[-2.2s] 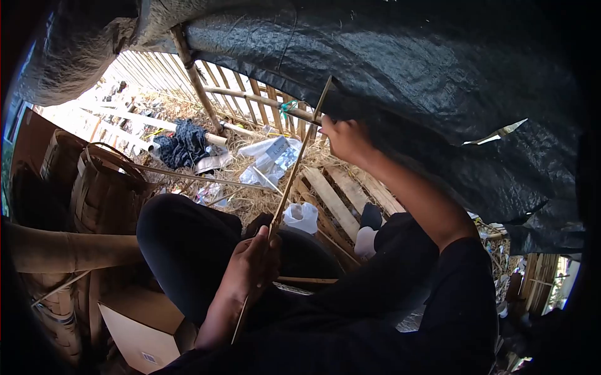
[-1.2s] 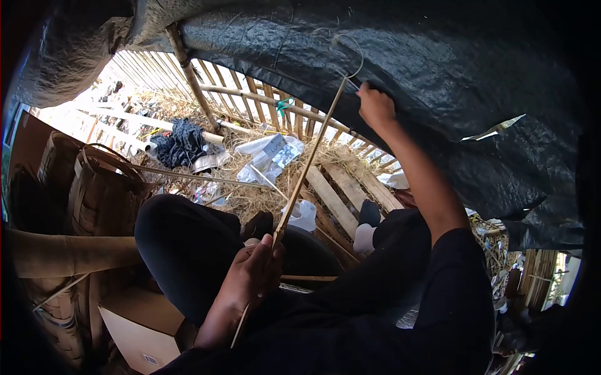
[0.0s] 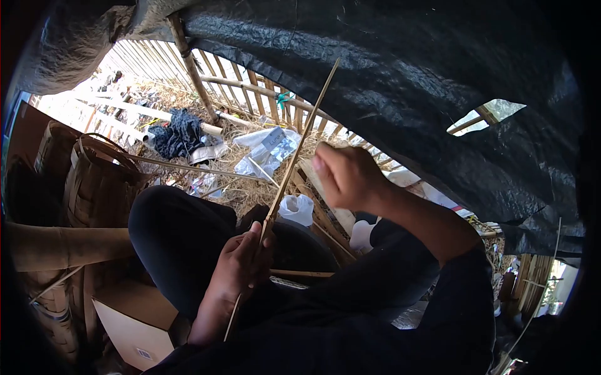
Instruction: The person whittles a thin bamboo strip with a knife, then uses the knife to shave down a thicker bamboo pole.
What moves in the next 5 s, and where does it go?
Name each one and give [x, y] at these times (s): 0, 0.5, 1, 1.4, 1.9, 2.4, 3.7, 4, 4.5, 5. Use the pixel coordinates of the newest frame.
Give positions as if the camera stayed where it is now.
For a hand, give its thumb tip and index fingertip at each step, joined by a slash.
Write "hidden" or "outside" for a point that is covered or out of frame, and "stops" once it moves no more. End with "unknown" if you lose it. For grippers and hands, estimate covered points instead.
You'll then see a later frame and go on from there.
knife with pink handle: hidden [289, 191] [292, 170] [288, 172] [288, 164] [297, 147] [311, 135] [317, 119] [326, 102] [354, 78]
right hand: [317, 158]/[327, 165] [296, 197]/[303, 186] [297, 176]/[306, 170] [298, 174]/[306, 170] [297, 164]/[303, 159] [303, 152]/[311, 150] [315, 137]/[319, 131] [319, 126]/[326, 127] [328, 102]/[335, 105] [359, 78]/[359, 91]

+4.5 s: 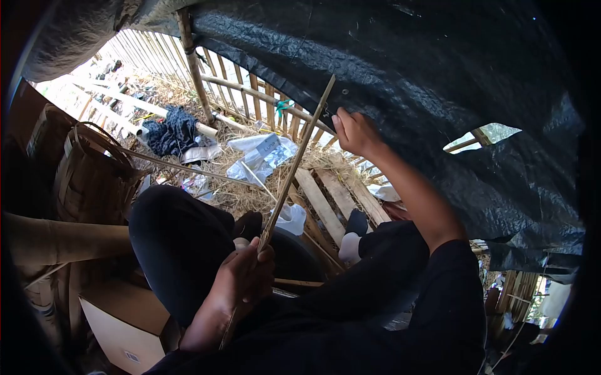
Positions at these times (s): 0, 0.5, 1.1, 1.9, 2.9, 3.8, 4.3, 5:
knife with pink handle: [332, 115] [362, 94] [352, 105] [328, 126] [310, 180] [281, 194] [288, 197] [289, 187]
right hand: [334, 116]/[340, 119] [367, 95]/[365, 108] [356, 109]/[359, 116] [336, 125]/[343, 148] [311, 165]/[328, 184] [296, 180]/[310, 195] [299, 186]/[313, 200] [296, 177]/[308, 189]

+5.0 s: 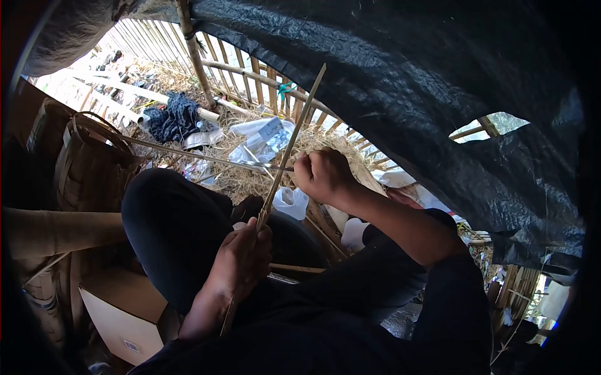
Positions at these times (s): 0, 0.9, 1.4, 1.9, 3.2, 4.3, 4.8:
thin bamboo strip: [269, 200] [267, 200] [268, 201] [272, 201] [292, 222] [283, 212] [291, 240]
knife with pink handle: [288, 169] [285, 153] [296, 137] [315, 124] [309, 171] [295, 186] [319, 170]
left hand: [250, 215]/[262, 236] [249, 215]/[259, 236] [251, 218]/[259, 240] [252, 219]/[261, 242] [288, 211]/[308, 229] [275, 203]/[283, 224] [295, 215]/[304, 235]
right hand: [295, 158]/[308, 170] [297, 145]/[309, 164] [306, 133]/[319, 151] [324, 117]/[334, 136] [301, 175]/[309, 168] [310, 165]/[325, 188] [337, 148]/[349, 167]

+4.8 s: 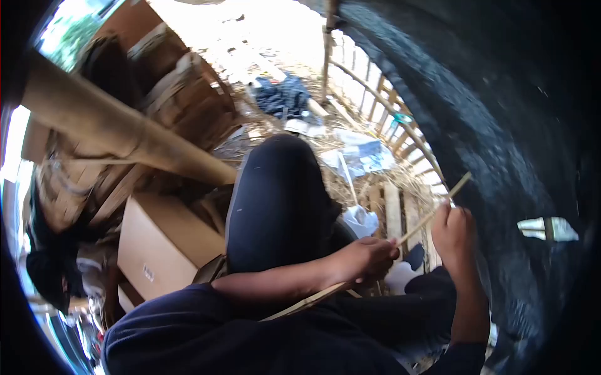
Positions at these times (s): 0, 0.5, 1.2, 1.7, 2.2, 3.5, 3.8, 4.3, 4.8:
thin bamboo strip: [380, 255] [397, 245] [393, 275] [364, 300] [384, 277] [373, 291] [371, 295] [368, 304] [367, 291]
knife with pink handle: [424, 208] [442, 204] [435, 245] [439, 265] [443, 248] [446, 264] [431, 272] [428, 287] [438, 275]
left hand: [394, 236]/[393, 255] [389, 239]/[384, 257] [405, 275]/[402, 279] [398, 296]/[399, 299] [398, 277]/[393, 292] [406, 272]/[396, 299] [400, 274]/[390, 299] [397, 291]/[385, 311] [392, 271]/[388, 296]
right hand: [445, 196]/[444, 216] [455, 193]/[452, 218] [447, 250]/[452, 248] [433, 273]/[448, 266] [455, 248]/[448, 243] [449, 259]/[446, 259] [437, 270]/[431, 260] [429, 285]/[425, 277] [444, 277]/[445, 278]

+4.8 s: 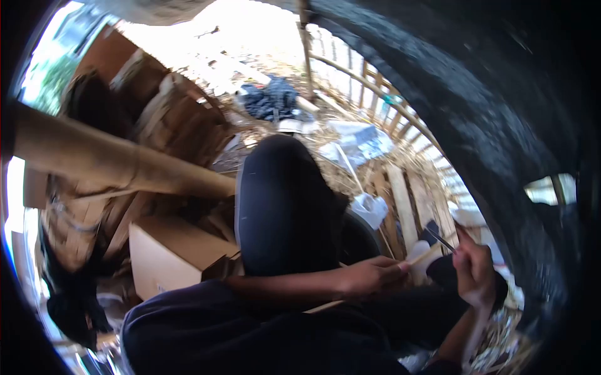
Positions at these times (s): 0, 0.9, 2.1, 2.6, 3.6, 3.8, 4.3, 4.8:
thin bamboo strip: [385, 277] [373, 268] [356, 288] [356, 287] [353, 279] stops
knife with pink handle: [452, 249] [400, 246] [438, 220] [416, 234] [414, 219] [424, 212] [408, 226] [418, 215]
left hand: [407, 253]/[407, 278] [390, 249]/[382, 271] [396, 264]/[385, 281] [395, 258]/[385, 278] [392, 254]/[378, 273] stops
right hand: [458, 251]/[459, 252] [410, 247]/[414, 253] [442, 230]/[439, 245] [423, 238]/[426, 245] [418, 227]/[423, 236] [429, 219]/[431, 229] [415, 232]/[419, 240] [420, 225]/[425, 237]

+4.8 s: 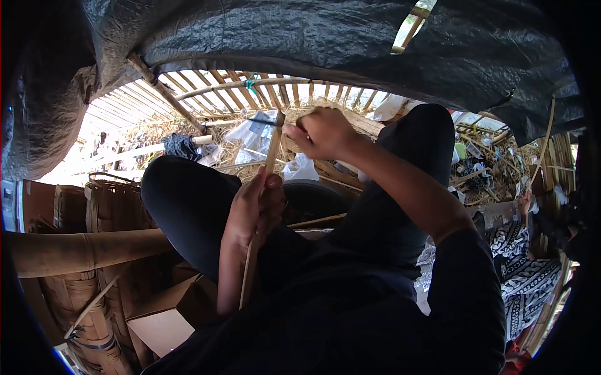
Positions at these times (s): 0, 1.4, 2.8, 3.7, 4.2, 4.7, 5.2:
thin bamboo strip: [260, 208] [265, 172] [263, 169] [263, 168] [263, 167] [262, 168] [259, 170]
knife with pink handle: [282, 126] [283, 100] [278, 114] [274, 120] [276, 115] [278, 110] [270, 120]
left hand: [263, 164]/[273, 185] [270, 144]/[284, 159] [262, 146]/[277, 159] [260, 145]/[275, 156] [260, 144]/[275, 155] [258, 146]/[272, 158] [254, 148]/[270, 158]
right hand: [288, 130]/[311, 137] [286, 94]/[312, 112] [288, 101]/[301, 119] [284, 103]/[298, 120] [286, 99]/[300, 119] [287, 95]/[301, 115] [280, 103]/[294, 123]

